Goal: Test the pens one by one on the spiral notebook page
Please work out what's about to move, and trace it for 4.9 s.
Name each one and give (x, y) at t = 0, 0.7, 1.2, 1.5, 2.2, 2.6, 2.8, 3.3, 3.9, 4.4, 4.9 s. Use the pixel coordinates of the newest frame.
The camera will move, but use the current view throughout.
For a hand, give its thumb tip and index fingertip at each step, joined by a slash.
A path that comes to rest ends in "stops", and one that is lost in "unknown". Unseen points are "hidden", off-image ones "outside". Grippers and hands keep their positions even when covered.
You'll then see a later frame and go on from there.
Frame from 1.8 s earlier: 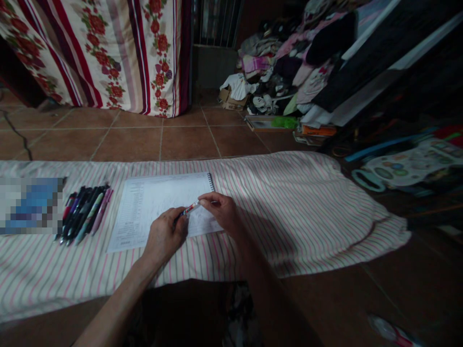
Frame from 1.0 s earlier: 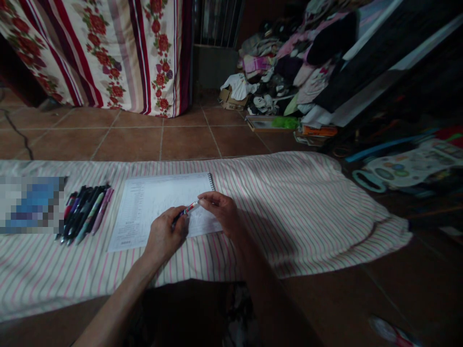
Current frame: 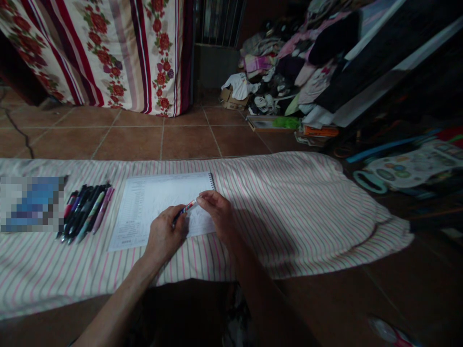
right hand: (198, 199)/(199, 197) (197, 200)/(200, 195) (195, 202)/(196, 196) (194, 203)/(195, 196) (233, 194)/(231, 189) (229, 202)/(230, 199) (226, 205)/(228, 201) (218, 194)/(218, 193) (209, 195)/(209, 192) (208, 196)/(207, 193) (206, 197)/(204, 194)

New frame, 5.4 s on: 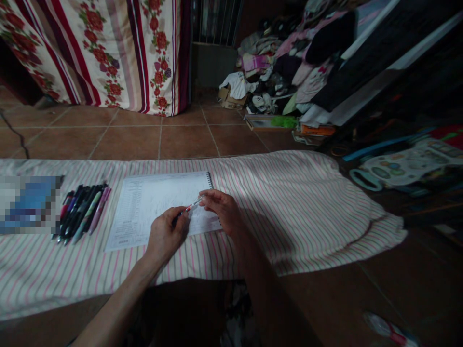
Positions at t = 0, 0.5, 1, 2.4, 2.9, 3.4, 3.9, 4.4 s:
right hand: (202, 198)/(200, 194) (199, 200)/(197, 196) (197, 202)/(197, 197) (196, 205)/(197, 207) (194, 204)/(200, 216) (198, 198)/(194, 198) (195, 207)/(191, 205) (194, 204)/(197, 214)

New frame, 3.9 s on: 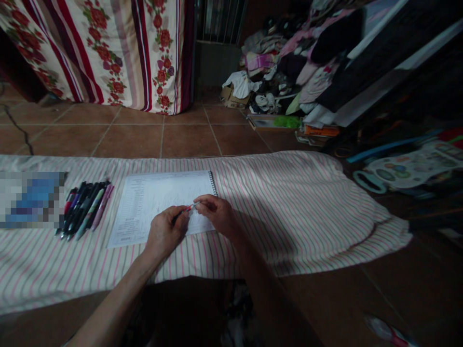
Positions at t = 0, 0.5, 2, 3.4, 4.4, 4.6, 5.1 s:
right hand: (198, 206)/(193, 204) (197, 203)/(199, 213) (196, 204)/(196, 209) (196, 203)/(192, 201) (197, 200)/(192, 197) stops

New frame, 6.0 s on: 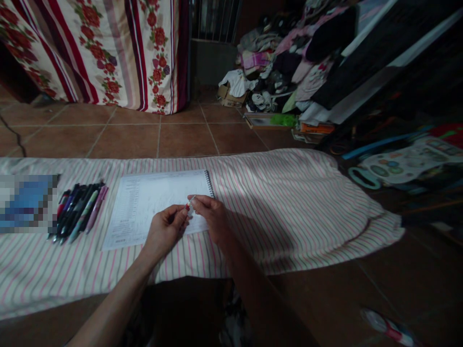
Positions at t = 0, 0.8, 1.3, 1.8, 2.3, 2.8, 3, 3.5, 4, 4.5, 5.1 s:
right hand: (192, 200)/(187, 198) (192, 201)/(187, 198) (192, 200)/(186, 196) (192, 199)/(187, 198) (192, 200)/(188, 198) (191, 199)/(188, 200) (192, 199)/(188, 199) (191, 199)/(187, 201) (198, 194)/(195, 195) (205, 190)/(203, 191) (204, 189)/(202, 192)

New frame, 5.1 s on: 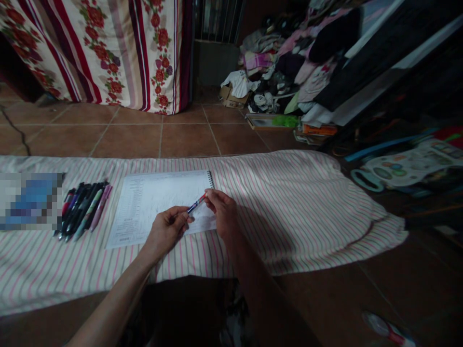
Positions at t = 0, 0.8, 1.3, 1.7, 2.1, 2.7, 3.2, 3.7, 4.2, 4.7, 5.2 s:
blue pen with red grip: (192, 207) (188, 210) (211, 194) (231, 183) (227, 187) (231, 189) (235, 187) (245, 184) (229, 189) (226, 190) (223, 190)
left hand: (194, 213)/(193, 212) (189, 208)/(193, 210) (185, 208)/(189, 213) (199, 231)/(205, 221) stops
right hand: (207, 190)/(205, 192) (198, 203)/(187, 195) (208, 191)/(204, 180) (223, 181)/(216, 180) (215, 186)/(209, 191) (224, 187)/(218, 186) (225, 186)/(220, 184) (236, 182)/(228, 186) (220, 190)/(217, 190) (217, 191)/(213, 190) (215, 192)/(211, 193)

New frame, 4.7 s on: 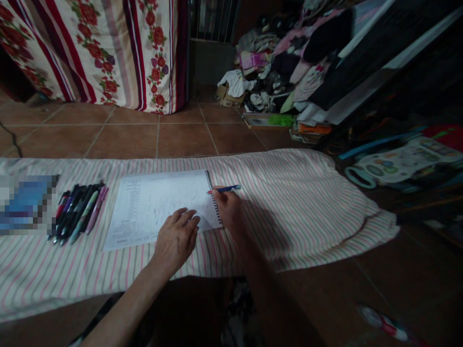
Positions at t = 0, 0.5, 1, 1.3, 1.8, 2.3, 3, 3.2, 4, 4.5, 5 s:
blue pen with red grip: (224, 190) (221, 190) (242, 186) (257, 181) (259, 191) (257, 190) (246, 191) (246, 192) (242, 191) stops
left hand: (195, 228)/(200, 219) (195, 228)/(200, 219) (195, 228)/(200, 219) (195, 228)/(200, 220) (195, 230)/(200, 220) (195, 230)/(200, 220) (195, 230)/(199, 220) (195, 229)/(200, 220) (179, 218)/(185, 214) (115, 209)/(120, 203) (107, 215)/(111, 212)
right hand: (215, 190)/(211, 190) (213, 192)/(209, 192) (233, 185)/(227, 183) (250, 185)/(249, 178) (261, 196)/(267, 188) (261, 195)/(260, 193) (249, 196)/(251, 195) (249, 197)/(251, 196) (198, 196)/(196, 191) (189, 201)/(187, 197) (191, 200)/(189, 196)

